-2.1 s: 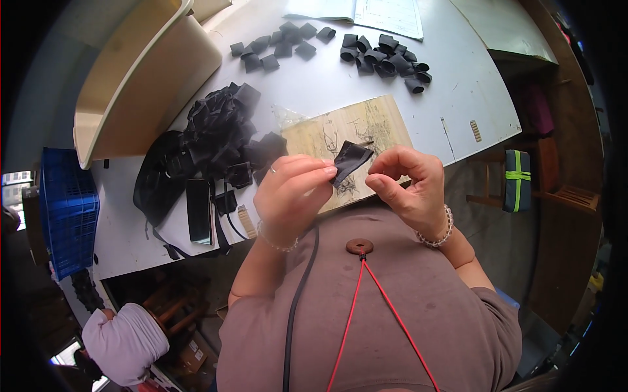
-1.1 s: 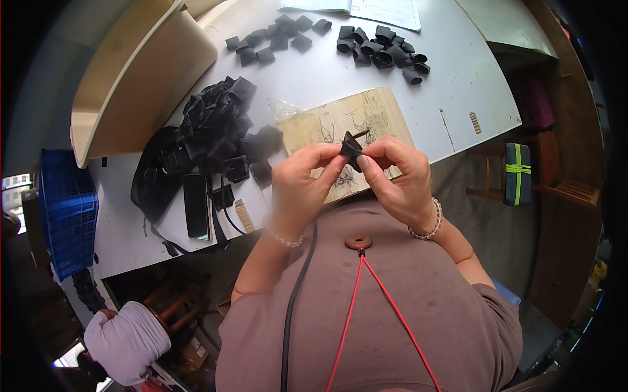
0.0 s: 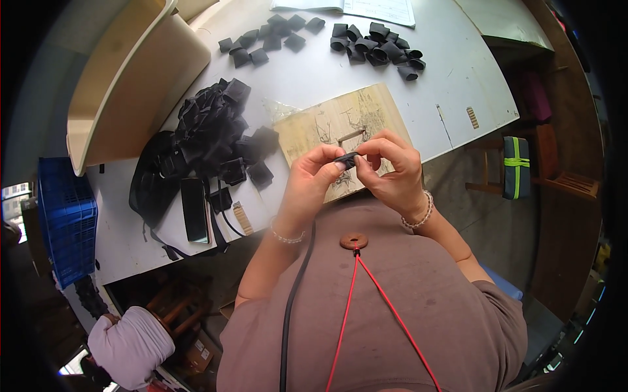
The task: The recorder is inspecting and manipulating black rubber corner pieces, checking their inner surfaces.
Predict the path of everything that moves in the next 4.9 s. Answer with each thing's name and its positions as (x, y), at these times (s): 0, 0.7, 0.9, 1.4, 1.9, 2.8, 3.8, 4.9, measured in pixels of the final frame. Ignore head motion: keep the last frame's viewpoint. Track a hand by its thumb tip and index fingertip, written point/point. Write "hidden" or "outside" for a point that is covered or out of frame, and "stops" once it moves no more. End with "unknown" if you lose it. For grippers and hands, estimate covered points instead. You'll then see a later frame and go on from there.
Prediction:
black rubber corner piece: (346, 160) (357, 168) (358, 167) (362, 127) (374, 137) (367, 137) (365, 133) (366, 140)
left hand: (340, 166)/(347, 158) (349, 163)/(350, 156) (337, 158)/(347, 162) (337, 119)/(350, 132) (375, 145)/(377, 116) (342, 124)/(351, 129) (326, 127)/(332, 124) (334, 146)/(348, 146)
right hand: (360, 157)/(363, 153) (370, 164)/(365, 145) (377, 153)/(370, 137) (390, 130)/(390, 120) (392, 128)/(381, 116) (384, 122)/(373, 121) (370, 141)/(370, 130) (371, 147)/(368, 136)

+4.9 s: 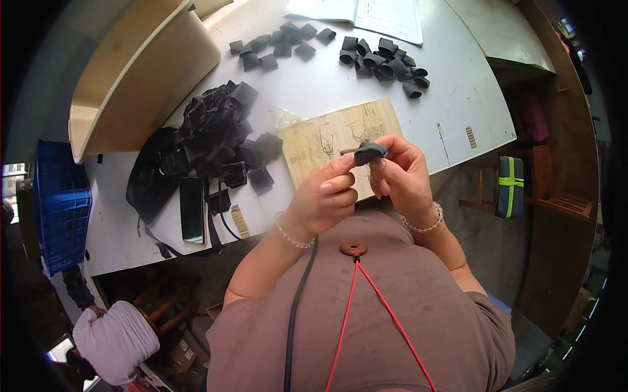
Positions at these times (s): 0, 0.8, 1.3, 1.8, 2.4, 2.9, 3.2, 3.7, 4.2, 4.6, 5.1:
black rubber corner piece: (370, 153) (388, 157) (374, 158) (371, 154) (376, 156) (377, 153) (378, 151) (376, 153) (354, 145) stops
left hand: (339, 157)/(353, 158) (385, 163)/(387, 149) (371, 161)/(374, 143) (367, 159)/(365, 143) (375, 158)/(377, 146) (351, 145)/(365, 141) (366, 154)/(365, 137) (368, 153)/(369, 137) (342, 143)/(347, 136) stops
right hand: (375, 160)/(372, 150) (393, 163)/(403, 157) (382, 160)/(390, 150) (377, 162)/(385, 151) (379, 164)/(388, 156) (383, 160)/(385, 151) (381, 156)/(386, 145) (379, 161)/(387, 150) (359, 152)/(366, 138) (357, 145)/(360, 132) (371, 160)/(378, 143)

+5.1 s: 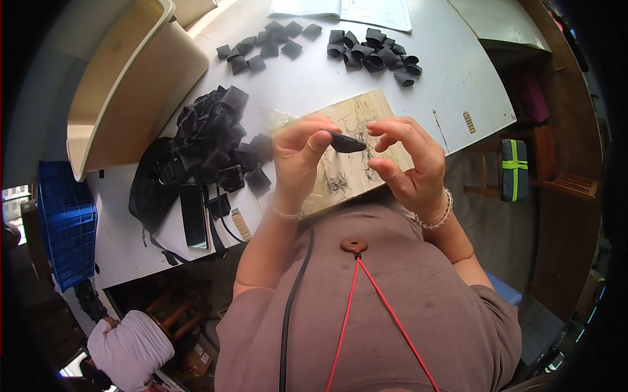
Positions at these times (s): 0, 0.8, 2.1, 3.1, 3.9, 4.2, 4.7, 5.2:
black rubber corner piece: (345, 143) (351, 145) (363, 148) (356, 101) hidden hidden hidden hidden
black rubber corner piece: hidden hidden hidden hidden hidden hidden (229, 143) (296, 182)
left hand: (325, 138)/(332, 132) (341, 146)/(343, 135) (351, 143)/(355, 129) (335, 99)/(342, 86) (241, 145)/(237, 131) (254, 157)/(249, 141) (218, 137)/(214, 118) (270, 177)/(264, 143)
right hand: (360, 155)/(366, 137) (361, 152)/(369, 145) (375, 156)/(382, 149) (370, 99)/(379, 90) (378, 50)/(373, 53) (396, 93)/(388, 82) (360, 207)/(349, 192) (301, 185)/(302, 188)

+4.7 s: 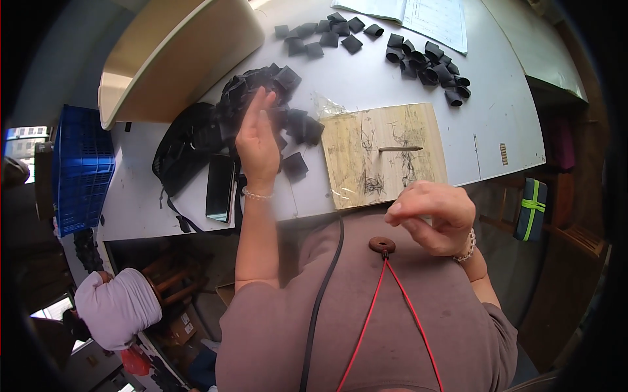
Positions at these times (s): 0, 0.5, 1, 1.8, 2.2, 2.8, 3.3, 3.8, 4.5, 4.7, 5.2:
black rubber corner piece: (277, 121) (342, 174) (386, 181) (401, 166) (389, 171) (401, 182) (399, 185) (403, 203) (402, 217) (412, 197) (414, 143)
left hand: (267, 111)/(266, 92) (321, 164)/(323, 128) (379, 182)/(388, 168) (393, 183)/(399, 177) (382, 170)/(385, 156) (392, 178)/(399, 180) (392, 171)/(398, 169) (388, 191)/(396, 200) (392, 196)/(391, 220) (390, 179)/(396, 204) (414, 163)/(419, 117)
right hand: (405, 213)/(399, 197) (347, 178)/(347, 181) (400, 183)/(414, 184) (405, 180)/(411, 171) (394, 185)/(395, 179) (414, 181)/(412, 179) (414, 187)/(404, 193) (420, 189)/(414, 202) (420, 198)/(417, 211) (429, 180)/(430, 205) (433, 132)/(429, 150)

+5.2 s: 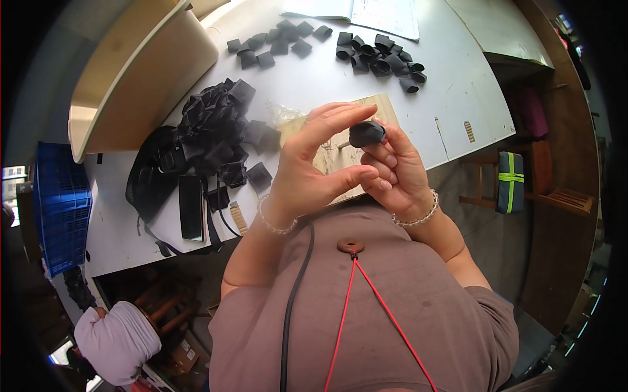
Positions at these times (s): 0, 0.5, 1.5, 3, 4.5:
black rubber corner piece: (366, 134) (380, 145) (364, 142) (351, 137) (373, 147)
left hand: (367, 153)/(364, 106) (386, 158)/(389, 128) (350, 134)/(361, 123) (334, 134)/(338, 116) (372, 153)/(372, 136)
right hand: (385, 120)/(382, 138) (392, 136)/(383, 143) (383, 140)/(372, 149) (362, 148)/(372, 129) (376, 157)/(380, 149)

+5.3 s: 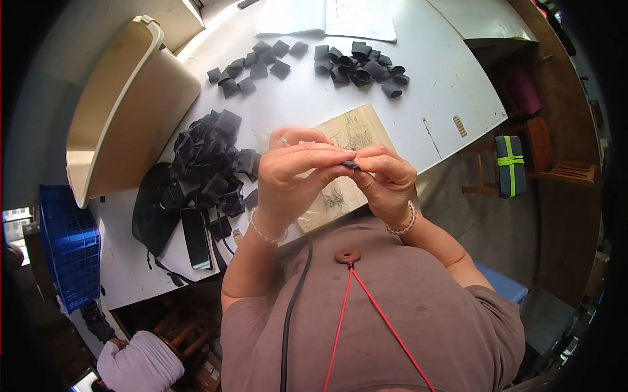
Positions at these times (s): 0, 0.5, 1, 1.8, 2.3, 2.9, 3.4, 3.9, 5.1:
black rubber corner piece: (350, 165) (352, 166) (350, 161) (341, 161) (328, 154) (332, 155) (363, 165) (363, 164) (346, 151)
left hand: (346, 171)/(348, 155) (350, 171)/(348, 156) (343, 167)/(343, 154) (319, 151)/(331, 145) (302, 146)/(316, 139) (330, 161)/(330, 141) (354, 170)/(351, 153) (360, 168)/(357, 156) (315, 144)/(327, 135)
right hand: (349, 173)/(352, 165) (350, 170)/(354, 162) (356, 167)/(360, 160) (348, 164)/(354, 158) (340, 163)/(345, 157) (343, 164)/(348, 152) (372, 169)/(378, 161) (371, 174)/(375, 165) (358, 150)/(361, 142)

